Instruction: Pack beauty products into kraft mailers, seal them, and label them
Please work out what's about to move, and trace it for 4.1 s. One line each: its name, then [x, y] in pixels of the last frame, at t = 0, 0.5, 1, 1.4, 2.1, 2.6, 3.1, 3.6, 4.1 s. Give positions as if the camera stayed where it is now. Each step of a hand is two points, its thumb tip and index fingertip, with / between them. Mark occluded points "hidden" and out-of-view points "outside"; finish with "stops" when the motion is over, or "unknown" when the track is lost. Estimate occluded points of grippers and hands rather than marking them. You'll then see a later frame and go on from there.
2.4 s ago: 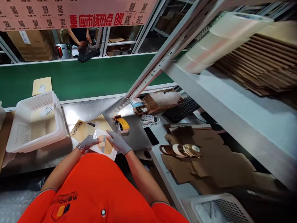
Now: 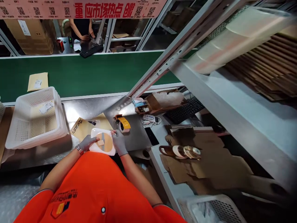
white packet with orange beauty puff: [103, 141] [101, 138] [103, 140] [109, 139] [109, 139] [111, 140] [114, 142] [111, 144] [109, 146]
clear Sbeauty printed bag: [82, 128] [82, 128] [82, 128] [83, 129] hidden hidden [96, 134] stops
right hand: [111, 131]/[111, 133] [102, 149]/[105, 128] [107, 149]/[108, 133] [112, 147]/[112, 137] [111, 147]/[112, 135] [113, 148]/[114, 139] [115, 150]/[117, 139] [114, 153]/[115, 141] [113, 154]/[112, 142]

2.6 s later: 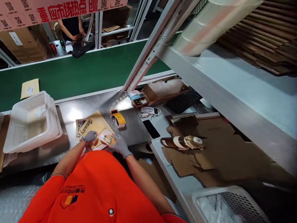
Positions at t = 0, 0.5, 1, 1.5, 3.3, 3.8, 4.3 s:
white packet with orange beauty puff: [107, 138] [109, 139] [107, 141] [105, 143] [97, 146] [92, 140] [94, 135]
clear Sbeauty printed bag: hidden [91, 132] [91, 134] [91, 133] [91, 135] [88, 138] [88, 133]
right hand: [109, 145]/[110, 136] [111, 147]/[112, 136] [111, 150]/[111, 138] [110, 151]/[108, 139] [100, 149]/[102, 141] [102, 133]/[104, 137] [96, 134]/[97, 128]

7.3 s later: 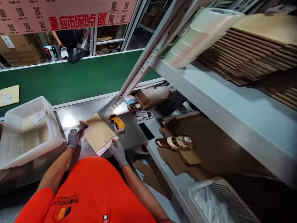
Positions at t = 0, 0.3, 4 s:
left hand: [78, 135]/[79, 135] [95, 143]/[98, 145] [94, 150]/[99, 140]
right hand: [109, 144]/[111, 139] [104, 148]/[102, 142] unknown

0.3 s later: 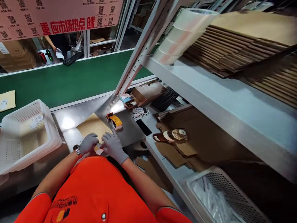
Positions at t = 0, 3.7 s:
left hand: [94, 143]/[97, 145] [94, 150]/[98, 140]

